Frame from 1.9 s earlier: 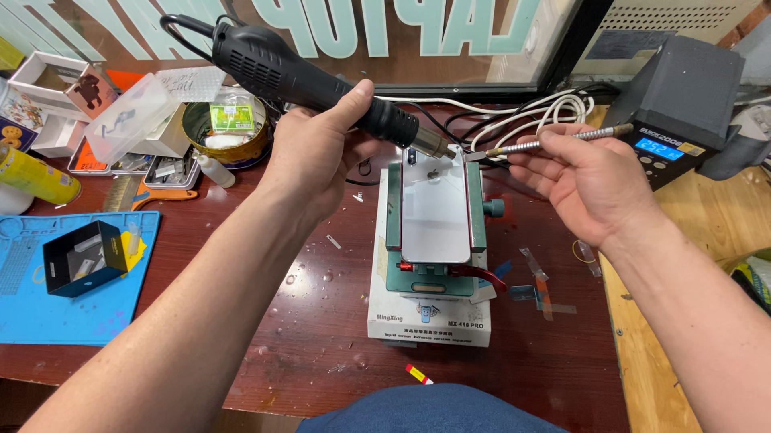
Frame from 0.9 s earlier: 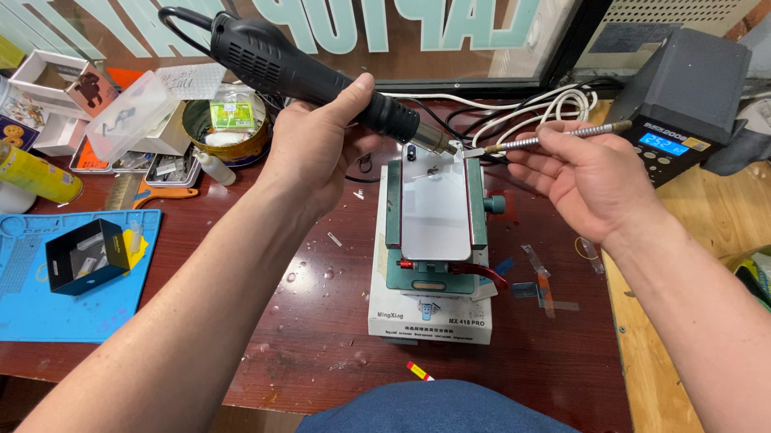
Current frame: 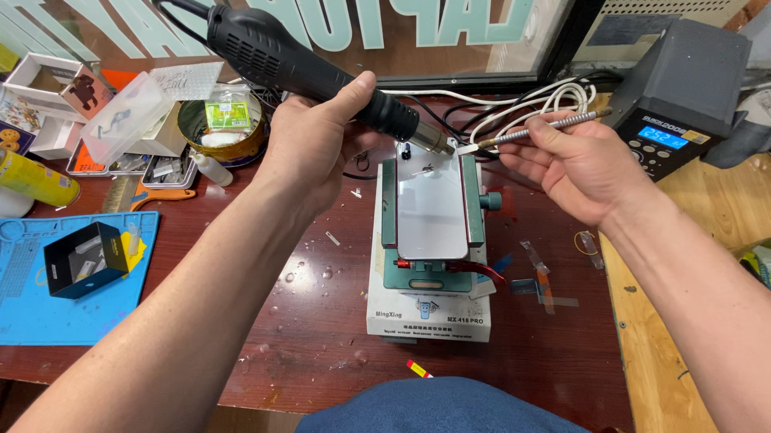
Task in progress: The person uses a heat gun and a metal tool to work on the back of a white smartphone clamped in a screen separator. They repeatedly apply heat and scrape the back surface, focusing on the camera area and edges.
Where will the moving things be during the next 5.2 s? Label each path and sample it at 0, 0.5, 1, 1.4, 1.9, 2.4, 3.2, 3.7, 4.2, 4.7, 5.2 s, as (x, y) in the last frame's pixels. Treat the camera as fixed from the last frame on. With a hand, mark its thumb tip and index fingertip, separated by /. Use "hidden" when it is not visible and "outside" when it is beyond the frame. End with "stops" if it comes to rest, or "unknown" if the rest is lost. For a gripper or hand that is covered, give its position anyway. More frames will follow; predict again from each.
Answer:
black heat gun: (311, 76) (311, 68) (313, 69) (311, 70) (311, 71) (342, 39) (352, 32) (363, 33) (361, 40) (334, 45) (334, 50)
metal scraper tool: (535, 131) (537, 126) (537, 128) (534, 130) (531, 130) (533, 130) (532, 130) (543, 134) (534, 133) (547, 117) (541, 124)
left hand: (365, 77)/(357, 93) (363, 73)/(357, 86) (366, 74)/(359, 87) (366, 75)/(358, 85) (366, 77)/(357, 88) (397, 62)/(379, 67) (402, 61)/(384, 60) (412, 57)/(395, 61) (412, 64)/(393, 69) (385, 64)/(372, 65) (384, 68)/(372, 72)
right hand: (534, 122)/(525, 124) (535, 116)/(525, 120) (531, 120)/(522, 122) (533, 121)/(523, 121) (530, 117)/(522, 119) (530, 118)/(518, 118) (530, 117)/(518, 119) (539, 124)/(531, 125) (535, 121)/(526, 121) (542, 98)/(536, 119) (537, 105)/(527, 124)

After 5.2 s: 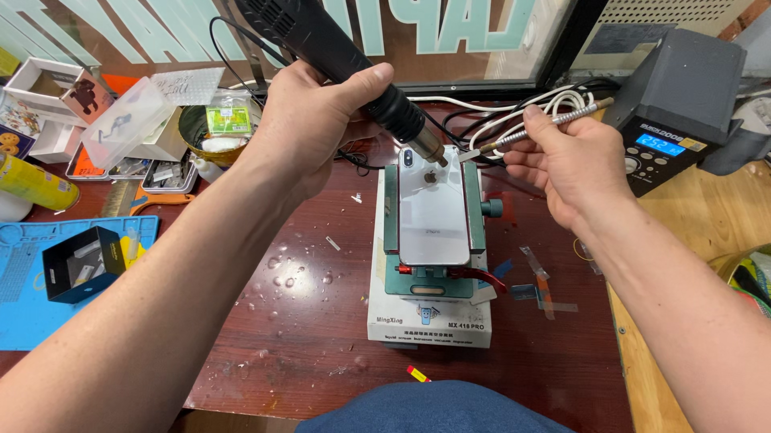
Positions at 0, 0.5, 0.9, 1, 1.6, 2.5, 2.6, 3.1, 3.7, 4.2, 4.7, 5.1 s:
black heat gun: (334, 54) (335, 54) (336, 53) (338, 52) (349, 47) (364, 42) (365, 44) (368, 43) (365, 44) (363, 42) (359, 41) (353, 38)
left hand: (383, 72)/(371, 76) (384, 73)/(372, 79) (384, 72)/(372, 78) (387, 70)/(374, 76) (398, 68)/(385, 73) (411, 66)/(394, 74) (412, 65)/(393, 72) (412, 67)/(393, 73) (409, 70)/(391, 76) (412, 67)/(393, 75) (411, 67)/(391, 72) (402, 64)/(386, 68)
right hand: (532, 109)/(523, 129) (532, 112)/(525, 130) (526, 108)/(524, 124) (524, 109)/(521, 125) (515, 110)/(507, 120) (532, 110)/(517, 117) (533, 116)/(518, 122) (529, 116)/(517, 121) (530, 116)/(517, 117) (525, 118)/(511, 123) (525, 123)/(512, 125) (527, 119)/(517, 127)

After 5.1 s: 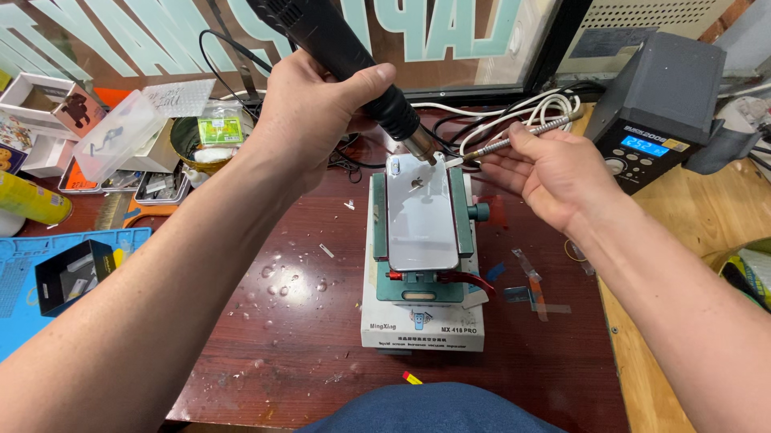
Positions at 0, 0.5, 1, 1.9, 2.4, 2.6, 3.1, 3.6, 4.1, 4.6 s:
black heat gun: (339, 49) (345, 50) (343, 53) (320, 53) (274, 71) (280, 74) (299, 77) (299, 78) (278, 83) (293, 77)
metal scraper tool: (513, 140) (516, 140) (515, 140) (541, 110) (527, 130) (522, 128) (517, 127) (504, 142) (517, 130) (510, 120)
left hand: (388, 73)/(373, 78) (395, 74)/(382, 79) (392, 78)/(375, 81) (371, 69)/(362, 72) (319, 68)/(320, 77) (323, 74)/(323, 82) (347, 78)/(350, 94) (347, 81)/(346, 95) (321, 83)/(320, 91) (342, 76)/(344, 90)
right hand: (516, 124)/(506, 132) (516, 123)/(504, 127) (515, 128)/(504, 130) (539, 99)/(536, 94) (529, 129)/(537, 113) (524, 127)/(534, 110) (521, 123)/(526, 109) (515, 136)/(514, 126) (522, 127)/(526, 112) (520, 109)/(517, 101)

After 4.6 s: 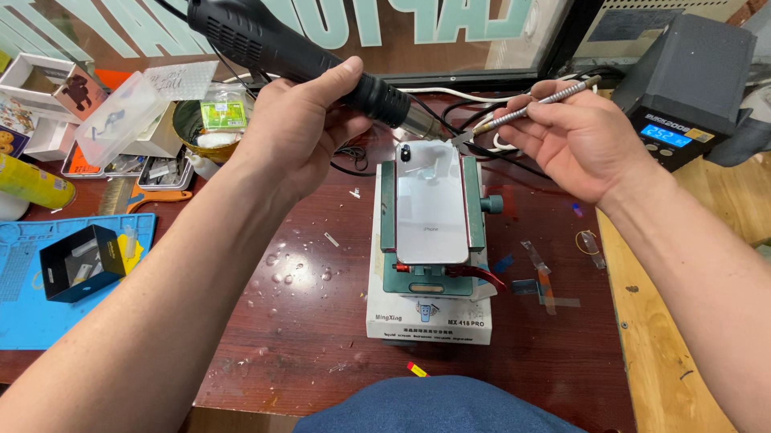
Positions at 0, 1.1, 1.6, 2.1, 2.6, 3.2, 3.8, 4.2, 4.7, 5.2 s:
black heat gun: (300, 61) (302, 60) (314, 60) (319, 55) (320, 56) (298, 52) (311, 49) (308, 50) (282, 55) (276, 62)
metal scraper tool: (525, 111) (527, 120) (533, 123) (533, 124) (530, 126) (531, 113) (518, 119) (519, 116) (551, 87) (547, 105)
left hand: (351, 62)/(353, 77) (351, 65)/(352, 81) (366, 64)/(359, 79) (369, 61)/(363, 75) (371, 63)/(362, 76) (347, 52)/(346, 65) (360, 55)/(354, 67) (359, 58)/(353, 73) (328, 54)/(328, 62) (323, 61)/(323, 69)
right hand: (537, 100)/(534, 91) (540, 114)/(540, 100) (538, 116)/(543, 107) (539, 109)/(537, 109) (537, 110)/(534, 109) (533, 97)/(531, 100) (526, 104)/(521, 108) (530, 94)/(530, 96) (543, 82)/(543, 76) (555, 88)/(550, 90)

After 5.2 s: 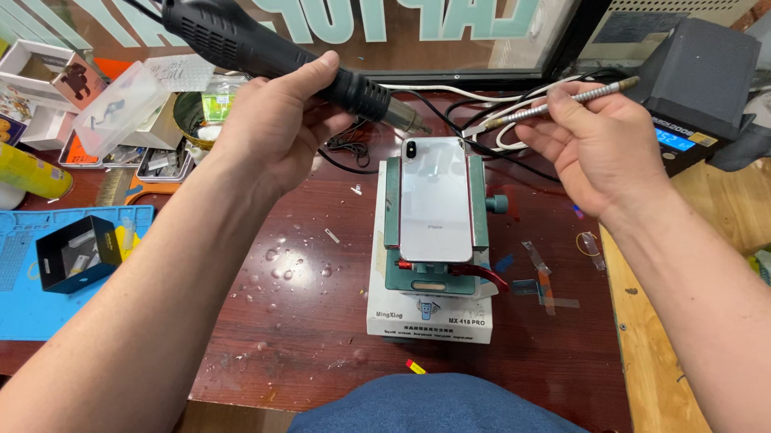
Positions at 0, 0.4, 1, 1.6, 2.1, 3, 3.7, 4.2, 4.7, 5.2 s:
black heat gun: (279, 58) (299, 50) (302, 51) (307, 52) (299, 56) (310, 47) (287, 46) (260, 65) (294, 61) (305, 61)
metal scraper tool: (551, 107) (542, 112) (537, 113) (535, 106) (552, 103) (541, 113) (553, 105) (544, 115) (539, 118) (524, 119)
left hand: (327, 57)/(327, 66) (347, 52)/(346, 61) (348, 53)/(352, 71) (352, 54)/(351, 64) (345, 56)/(345, 67) (360, 53)/(352, 67) (342, 40)/(339, 53) (306, 56)/(309, 66) (338, 56)/(338, 68) (347, 61)/(346, 72)
right hand: (559, 90)/(554, 92) (549, 99)/(545, 100) (545, 99)/(538, 100) (547, 92)/(542, 92) (557, 93)/(555, 89) (546, 101)/(541, 99) (557, 92)/(554, 92) (551, 102)/(541, 102) (545, 106)/(539, 103) (534, 105)/(529, 106)

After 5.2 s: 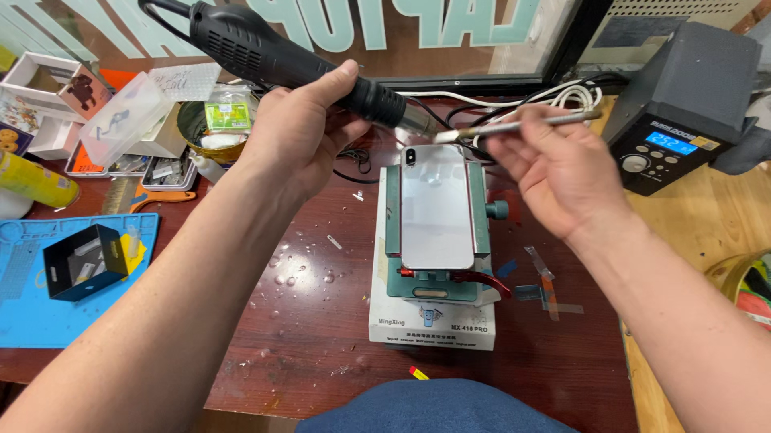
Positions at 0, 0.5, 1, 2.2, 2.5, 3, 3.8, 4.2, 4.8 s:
black heat gun: (301, 70) (264, 69) (306, 59) (313, 57) (318, 56) (314, 54) (213, 76) (222, 85) (235, 85)
metal scraper tool: (518, 125) (530, 124) (523, 118) (520, 116) (527, 112) (524, 119) (534, 107) (526, 120) (514, 106)
left hand: (342, 70)/(342, 80) (311, 62)/(313, 70) (355, 62)/(349, 75) (360, 64)/(352, 73) (364, 67)/(356, 77) (360, 64)/(352, 71) (257, 66)/(268, 77) (265, 75)/(278, 84) (279, 76)/(288, 87)
right hand: (528, 111)/(523, 112) (539, 110)/(533, 110) (529, 104)/(520, 108) (526, 103)/(517, 108) (527, 103)/(519, 104) (528, 105)/(523, 110) (540, 92)/(532, 89) (536, 107)/(528, 105) (527, 91)/(519, 92)

